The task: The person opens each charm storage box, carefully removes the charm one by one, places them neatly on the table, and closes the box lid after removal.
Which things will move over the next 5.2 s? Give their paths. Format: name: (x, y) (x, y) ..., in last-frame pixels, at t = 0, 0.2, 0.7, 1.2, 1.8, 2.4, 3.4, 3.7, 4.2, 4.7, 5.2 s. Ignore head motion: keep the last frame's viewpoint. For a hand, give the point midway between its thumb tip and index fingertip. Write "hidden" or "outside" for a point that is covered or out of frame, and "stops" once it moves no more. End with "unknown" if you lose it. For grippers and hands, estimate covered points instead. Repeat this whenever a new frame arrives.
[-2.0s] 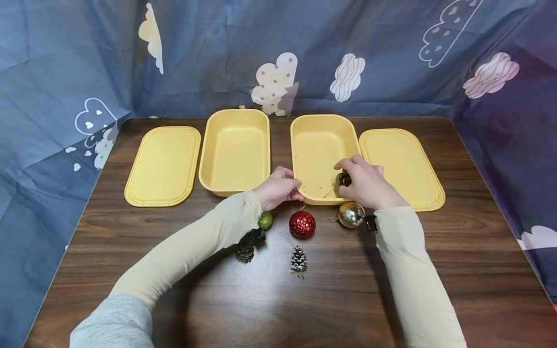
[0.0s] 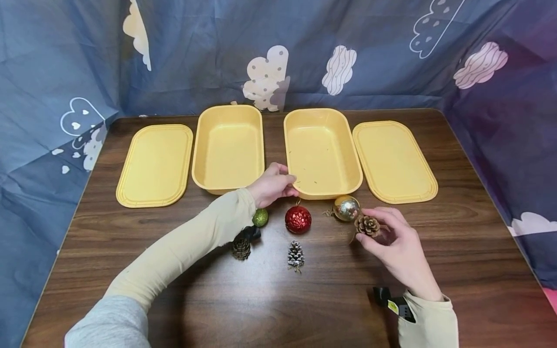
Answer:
brown pine cone ornament: (367, 226) (358, 236) (347, 245) (342, 249) (342, 251) (341, 253) stops
right hand: (369, 224) (364, 232) (354, 243) (347, 248) (345, 249) (343, 251) (381, 225) (420, 207) (447, 197) stops

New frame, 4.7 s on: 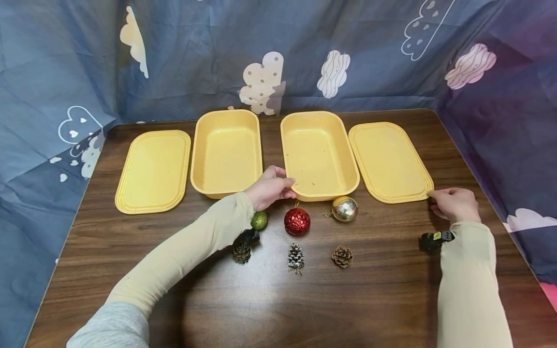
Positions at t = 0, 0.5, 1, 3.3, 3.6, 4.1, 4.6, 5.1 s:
yellow plastic box lid: (391, 161) (390, 161) (392, 164) hidden (395, 122) (386, 114) (373, 112) (350, 117)

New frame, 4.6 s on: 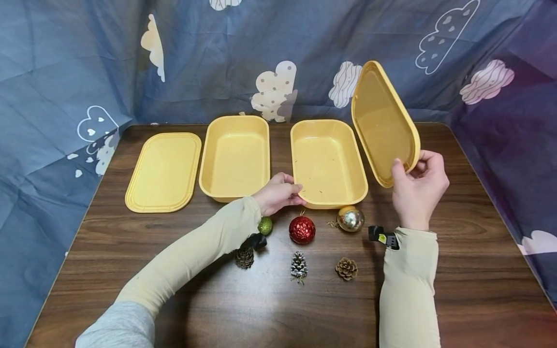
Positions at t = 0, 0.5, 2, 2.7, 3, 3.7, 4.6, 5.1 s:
yellow plastic box lid: (385, 124) (361, 127) (331, 156) (331, 159) stops
left hand: (308, 185) (308, 185) (307, 186) (309, 179) (311, 184) (308, 184) (307, 185) (238, 182)
right hand: (412, 159) (393, 161) (331, 190) (328, 198) stops

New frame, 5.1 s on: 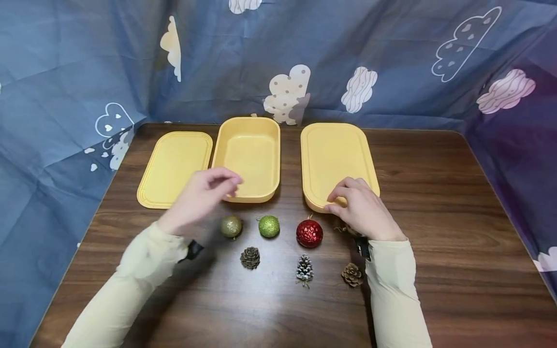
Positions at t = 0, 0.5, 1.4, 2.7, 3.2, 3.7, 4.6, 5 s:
yellow plastic box lid: (176, 168) (176, 168) (175, 169) (164, 169) (165, 162) (167, 157) (171, 140) (176, 134)
left hand: (249, 182) (155, 191) (147, 204) (148, 183) (152, 180) (155, 174) (160, 163) (163, 160)
right hand: (336, 205) (311, 177) (286, 180) (286, 179) (286, 179) (284, 180) (282, 180) (281, 183)

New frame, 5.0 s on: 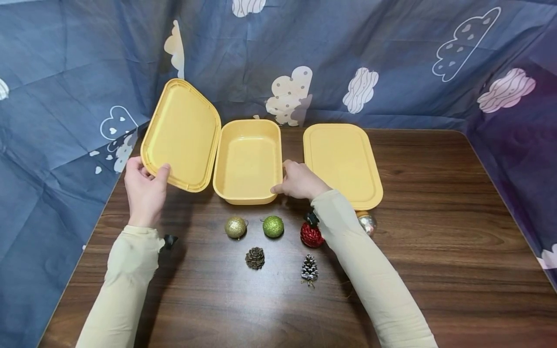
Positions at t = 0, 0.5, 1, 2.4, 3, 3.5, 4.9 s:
yellow plastic box lid: (181, 135) (188, 133) (198, 131) (244, 140) (248, 150) (249, 154) (250, 155)
left hand: (168, 162) (175, 158) (189, 155) (257, 172) (271, 183) (278, 187) (224, 167)

